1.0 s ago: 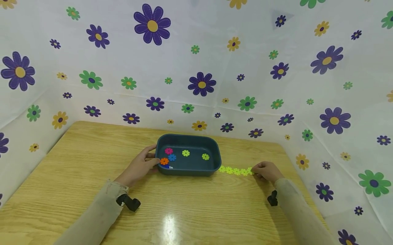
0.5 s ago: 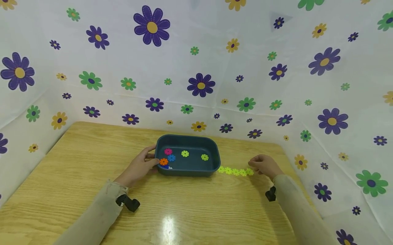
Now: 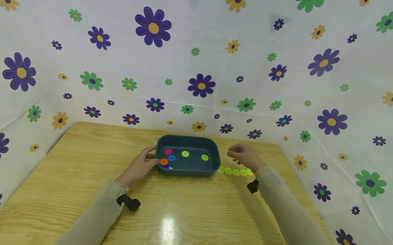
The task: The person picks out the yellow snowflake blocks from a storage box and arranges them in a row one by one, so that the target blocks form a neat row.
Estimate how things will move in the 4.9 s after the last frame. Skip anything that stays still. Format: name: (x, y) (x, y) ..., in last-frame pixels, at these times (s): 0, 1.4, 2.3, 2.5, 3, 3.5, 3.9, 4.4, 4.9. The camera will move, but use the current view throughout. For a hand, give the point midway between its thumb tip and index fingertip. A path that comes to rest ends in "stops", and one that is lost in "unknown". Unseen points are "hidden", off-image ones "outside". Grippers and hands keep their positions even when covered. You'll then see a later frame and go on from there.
yellow snowflake block: (185, 154) (185, 154) (184, 157) (184, 157) (180, 158) (190, 155) (204, 154) (225, 157) (243, 163)
right hand: (228, 151) (192, 153) (186, 155) (186, 157) (185, 155) (195, 153) (207, 152) (228, 156) (245, 161)

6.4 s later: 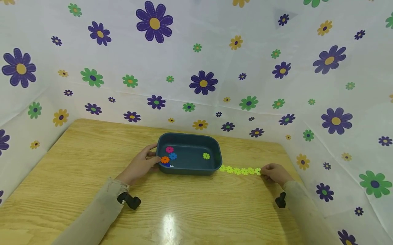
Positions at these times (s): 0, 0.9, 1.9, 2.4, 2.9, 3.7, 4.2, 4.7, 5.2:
yellow snowflake block: (206, 156) (206, 156) (206, 156) (203, 158) (200, 161) (194, 164) (194, 160) (200, 157) (212, 156)
right hand: (260, 170) (247, 158) (213, 150) (199, 151) (197, 155) (194, 161) (194, 156) (201, 154) (214, 152)

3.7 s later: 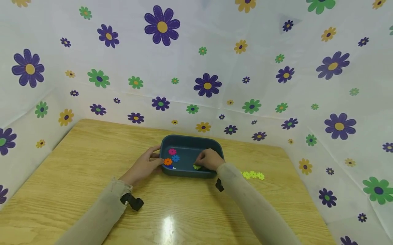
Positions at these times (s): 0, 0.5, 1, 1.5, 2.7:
yellow snowflake block: (197, 165) (196, 162) (203, 159) (215, 158) (265, 170)
right hand: (197, 162) (197, 158) (205, 156) (217, 154) (263, 167)

